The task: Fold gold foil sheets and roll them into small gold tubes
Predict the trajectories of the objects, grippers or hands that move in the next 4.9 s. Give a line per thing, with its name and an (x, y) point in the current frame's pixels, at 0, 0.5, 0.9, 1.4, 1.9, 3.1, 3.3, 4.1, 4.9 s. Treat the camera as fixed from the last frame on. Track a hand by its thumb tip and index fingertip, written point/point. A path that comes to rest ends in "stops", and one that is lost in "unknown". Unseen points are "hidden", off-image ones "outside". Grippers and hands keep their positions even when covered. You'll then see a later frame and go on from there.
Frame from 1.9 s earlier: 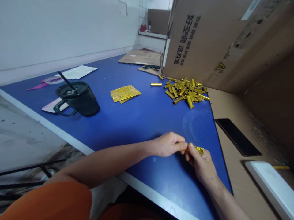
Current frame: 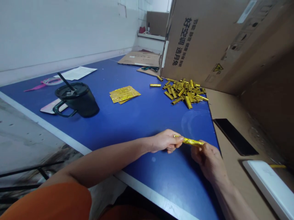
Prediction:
folded gold foil sheet: (189, 141) (192, 144) (192, 144) (194, 147) (185, 140) (182, 145) (182, 145) (178, 137) (182, 142)
left hand: (187, 138)/(178, 147) (187, 136)/(176, 148) (188, 140)/(178, 149) (188, 143)/(179, 152) (181, 127)/(174, 142) (183, 137)/(178, 147) (183, 137)/(179, 146) (190, 143)/(180, 145) (184, 132)/(172, 140)
right hand: (201, 143)/(198, 157) (196, 139)/(197, 157) (201, 140)/(198, 158) (195, 139)/(195, 157) (192, 146)/(192, 156) (186, 148)/(187, 159) (187, 148)/(186, 159) (184, 146)/(184, 155) (193, 145)/(191, 160)

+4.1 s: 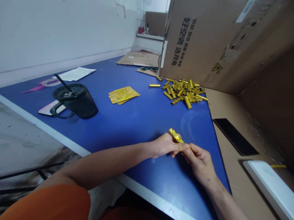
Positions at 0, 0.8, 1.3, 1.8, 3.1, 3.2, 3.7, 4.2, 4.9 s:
folded gold foil sheet: (178, 138) (182, 142) (180, 147) (179, 140) (186, 146) (185, 143) (182, 139) (185, 144) (176, 137)
left hand: (190, 144)/(180, 146) (183, 133)/(172, 141) (188, 142)/(172, 147) (183, 131)/(171, 140) (185, 145)/(174, 153) (183, 139)/(172, 148) (179, 134)/(170, 141) (184, 140)/(171, 145) (186, 140)/(173, 145)
right hand: (184, 147)/(184, 156) (193, 146)/(191, 161) (180, 151)/(185, 164) (184, 148)/(191, 162) (196, 138)/(197, 156) (196, 138)/(196, 156) (192, 138)/(192, 157) (188, 144)/(190, 161) (182, 147)/(183, 161)

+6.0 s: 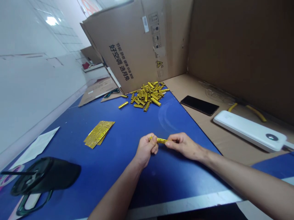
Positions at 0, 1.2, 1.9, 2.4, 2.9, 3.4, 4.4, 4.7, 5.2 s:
folded gold foil sheet: (160, 141) (160, 140) (158, 141) (159, 137) (169, 145) (171, 143) (167, 142) (170, 141) (168, 146)
left hand: (157, 135)/(154, 144) (153, 131)/(153, 144) (160, 136)/(156, 151) (150, 130)/(148, 142) (172, 152)/(173, 160) (173, 150)/(171, 159) (172, 149)/(169, 147) (169, 143)/(170, 151) (168, 142)/(169, 154)
right hand: (165, 143)/(171, 149) (166, 144)/(172, 149) (164, 142)/(170, 153) (166, 138)/(173, 149) (169, 135)/(176, 143) (167, 139)/(175, 152) (167, 138)/(173, 144) (166, 143)/(171, 147) (167, 141)/(167, 147)

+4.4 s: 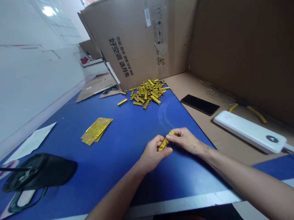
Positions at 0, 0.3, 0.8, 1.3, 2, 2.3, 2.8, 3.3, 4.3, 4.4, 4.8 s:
folded gold foil sheet: (166, 141) (169, 140) (166, 145) (167, 144) (169, 148) (172, 146) (164, 142) (164, 136) (166, 151) stops
left hand: (171, 148)/(167, 146) (168, 142)/(169, 150) (167, 141)/(167, 153) (166, 139)/(164, 145) (167, 140)/(163, 149) (173, 149)/(168, 140) (162, 140)/(162, 137) (159, 136)/(157, 136) (163, 145)/(165, 136) (164, 146)/(165, 135) (162, 145)/(160, 134)
right hand: (166, 136)/(171, 143) (165, 142)/(170, 146) (166, 140)/(166, 146) (166, 139)/(170, 142) (166, 140)/(165, 136) (168, 132)/(171, 134) (168, 136)/(167, 135) (171, 135)/(167, 135) (163, 145)/(163, 147) (163, 144)/(163, 147) (164, 146)/(161, 136)

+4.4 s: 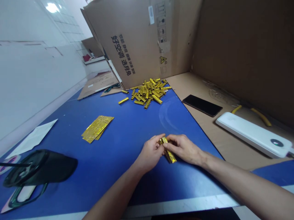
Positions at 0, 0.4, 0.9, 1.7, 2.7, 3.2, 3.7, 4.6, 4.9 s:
folded gold foil sheet: (168, 151) (167, 151) (166, 153) (168, 157) (170, 142) (171, 143) (172, 142) (168, 139) (168, 140)
left hand: (164, 146)/(166, 135) (162, 145)/(161, 134) (163, 145)/(163, 137) (165, 149)/(167, 138) (168, 147)/(171, 136) (168, 150)/(171, 135) (169, 150)/(173, 135) (167, 142)/(167, 135) (167, 144)/(169, 136)
right hand: (164, 144)/(164, 148) (165, 146)/(162, 136) (166, 142)/(167, 145) (169, 145)/(173, 148) (172, 131)/(177, 137) (171, 129)/(175, 136) (173, 129)/(175, 133) (173, 129)/(174, 135) (173, 130)/(176, 136)

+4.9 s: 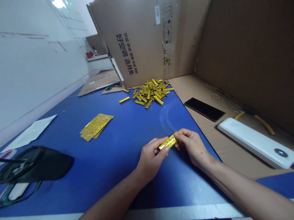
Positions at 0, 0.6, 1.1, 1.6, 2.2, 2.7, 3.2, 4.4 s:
left hand: (167, 147)/(169, 139) (166, 142)/(164, 137) (164, 144)/(163, 139) (163, 141)/(161, 139) (159, 138)/(159, 139) (161, 140)/(160, 142) (160, 138)/(159, 144) (162, 145)/(165, 142)
right hand: (174, 133)/(176, 140) (173, 132)/(174, 137) (172, 135)/(172, 136) (172, 137)/(172, 141) (174, 138)/(173, 136) (171, 142)/(168, 138) (169, 144)/(166, 141) (169, 140)/(168, 144)

